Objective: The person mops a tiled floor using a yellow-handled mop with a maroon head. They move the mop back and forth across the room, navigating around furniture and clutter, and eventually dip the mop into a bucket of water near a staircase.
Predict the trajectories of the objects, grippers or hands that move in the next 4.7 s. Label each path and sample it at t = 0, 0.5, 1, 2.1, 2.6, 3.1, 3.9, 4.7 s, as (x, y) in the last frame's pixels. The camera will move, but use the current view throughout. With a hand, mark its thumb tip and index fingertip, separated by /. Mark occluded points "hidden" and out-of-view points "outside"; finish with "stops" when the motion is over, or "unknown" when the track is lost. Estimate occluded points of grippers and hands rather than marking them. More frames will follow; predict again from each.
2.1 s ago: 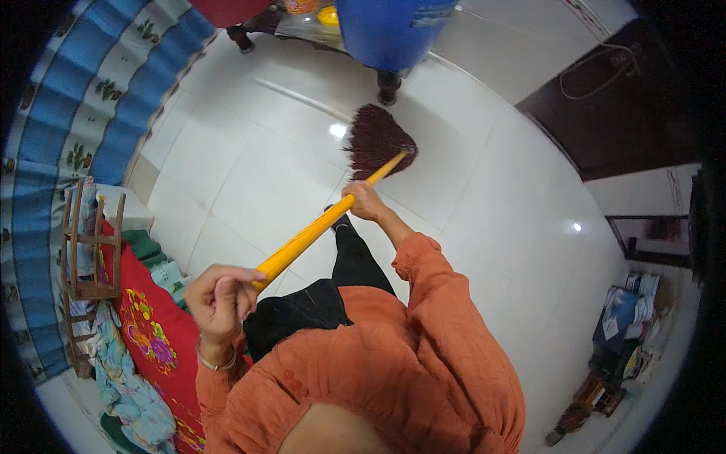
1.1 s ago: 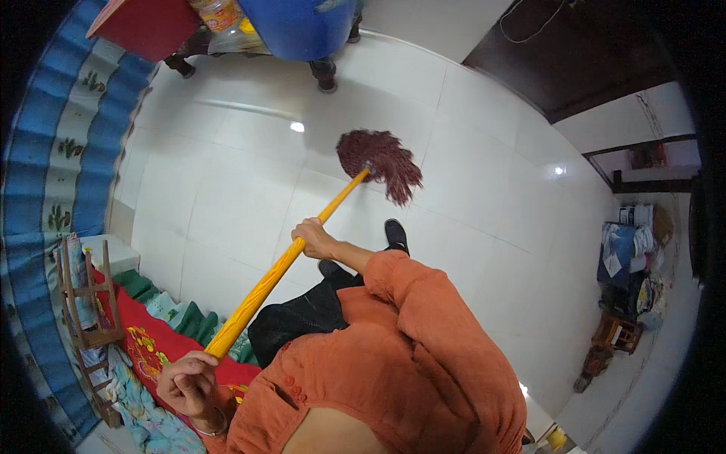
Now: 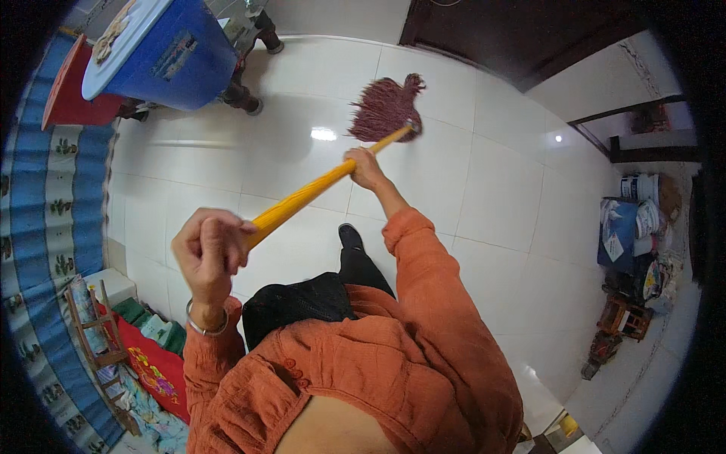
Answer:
yellow-handled mop with maroon head: (338, 173) (360, 288) (300, 368) (366, 402) (478, 357) (477, 397) (379, 451) (449, 442)
left hand: (210, 217)/(238, 222) (272, 341)/(283, 347) outside outside (446, 409)/(446, 406) outside outside outside
right hand: (348, 167)/(347, 165) (385, 259)/(384, 259) (314, 306)/(315, 308) (352, 355)/(355, 347) (470, 323)/(475, 323) (476, 350)/(479, 353) (357, 402)/(362, 401) (425, 409)/(426, 403)

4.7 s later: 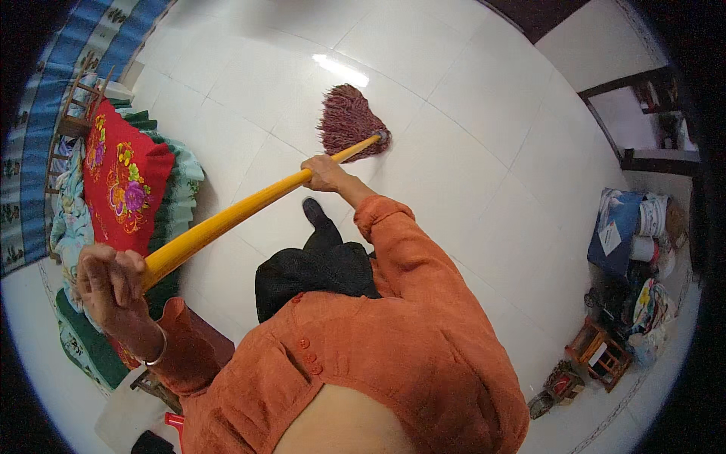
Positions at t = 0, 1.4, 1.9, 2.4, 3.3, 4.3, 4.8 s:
yellow-handled mop with maroon head: (295, 180) (329, 311) (359, 246) (380, 244) (361, 241) (388, 340) (498, 364)
left hand: (86, 262)/(107, 251) (231, 429)/(239, 423) (279, 382)/(288, 377) (308, 431)/(313, 415) (295, 400)/(297, 389) outside outside
right hand: (302, 181)/(309, 174) (341, 266)/(350, 269) (363, 209)/(372, 210) (371, 213)/(378, 214) (358, 201)/(365, 200) (356, 289)/(359, 283) (461, 320)/(465, 319)

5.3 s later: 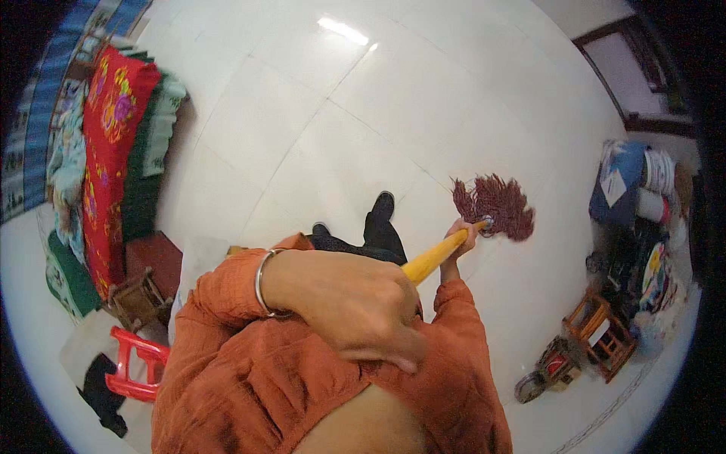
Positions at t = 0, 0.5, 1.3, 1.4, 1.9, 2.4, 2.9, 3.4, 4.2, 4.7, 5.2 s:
yellow-handled mop with maroon head: (449, 245) (315, 227) (197, 260) (205, 264) (328, 300) (464, 314) (495, 306) (490, 152) outside outside (518, 38)
left hand: (404, 365)/(406, 348) (202, 395)/(212, 386) (124, 398)/(135, 389) (116, 394)/(132, 390) (166, 428)/(178, 421) (449, 340)/(442, 342) (505, 421)/(497, 404) (492, 233)/(468, 192) (565, 16)/(546, 5) unknown
right hand: (457, 220)/(458, 227) (364, 179)/(366, 186) (230, 228)/(231, 222) (236, 233)/(238, 227) (334, 253)/(340, 249) (452, 282)/(457, 287) (479, 264)/(477, 274) (478, 155)/(482, 157) (463, 17)/(471, 17) (419, 15)/(427, 18) (474, 61)/(476, 62)

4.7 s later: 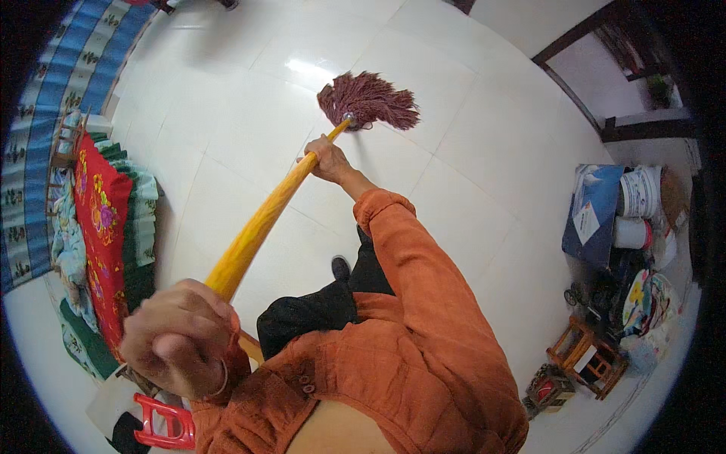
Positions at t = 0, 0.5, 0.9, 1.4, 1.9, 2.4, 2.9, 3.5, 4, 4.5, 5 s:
yellow-handled mop with maroon head: (303, 168) (362, 232) (418, 305) (434, 348) (453, 349) (453, 312) (457, 341) (473, 365) (467, 401) (362, 422) (300, 419)
left hand: (167, 355)/(198, 330) (183, 366)/(216, 357) (319, 390)/(330, 384) (435, 380)/(419, 378) outside outside outside (494, 367)/(482, 371) outside outside outside
right hand: (303, 161)/(313, 159) (367, 197)/(371, 196) (422, 260)/(426, 261) (435, 322)/(439, 327) (453, 288)/(452, 296) (430, 238)/(434, 243) (419, 282)/(426, 280) (457, 346)/(461, 348) (463, 358)/(464, 364) (379, 360)/(383, 365) (302, 349)/(310, 351)

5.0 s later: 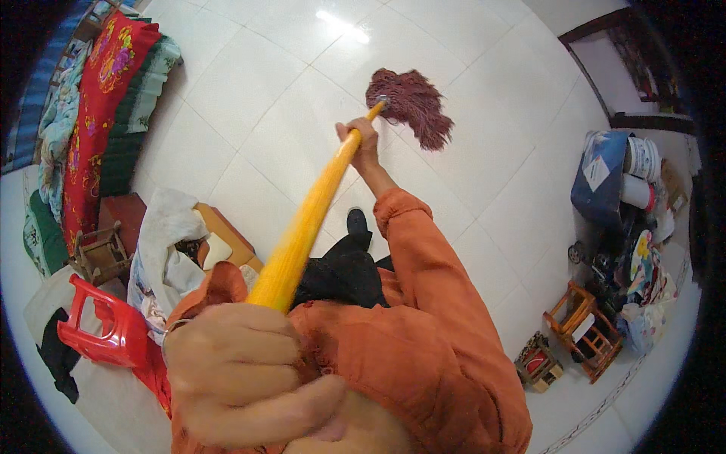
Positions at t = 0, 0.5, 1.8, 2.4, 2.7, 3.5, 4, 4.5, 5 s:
yellow-handled mop with maroon head: (347, 150) (354, 245) (475, 371) (352, 390) (310, 389) (441, 399) (488, 403) (472, 417) (434, 428)
left hand: (345, 432)/(336, 387) (75, 407)/(99, 395) outside outside outside outside (500, 450)/(491, 448) outside outside
right hand: (337, 128)/(348, 133) (331, 222)/(336, 218) (468, 327)/(467, 330) (342, 318)/(350, 320) (299, 335)/(304, 332) (414, 355)/(417, 351) (468, 367)/(471, 369) (461, 380)/(462, 384) (413, 379)/(417, 381)

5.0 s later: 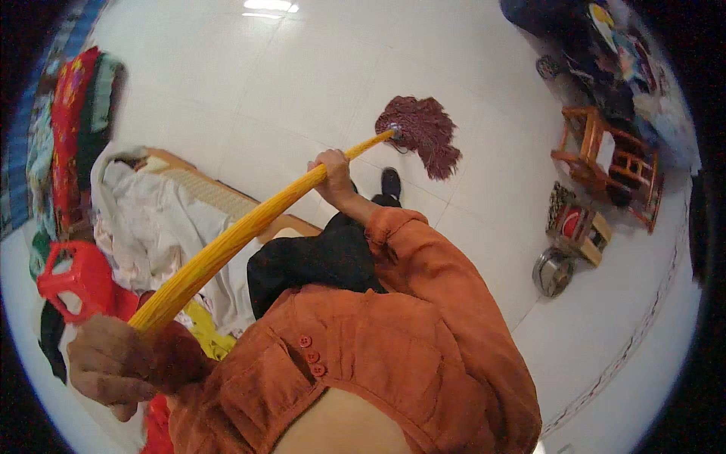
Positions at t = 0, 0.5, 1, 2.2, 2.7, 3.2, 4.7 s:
yellow-handled mop with maroon head: (310, 179) (315, 255) (461, 258) (455, 342) (387, 360) (467, 355) (520, 378)
left hand: (138, 420)/(143, 394) outside outside outside outside outside (559, 400)/(555, 392)
right hand: (311, 166)/(319, 168) (301, 235)/(302, 230) (410, 239)/(414, 233) (425, 283)/(431, 287) (356, 325)/(352, 319) (435, 335)/(433, 331) (500, 350)/(501, 351)

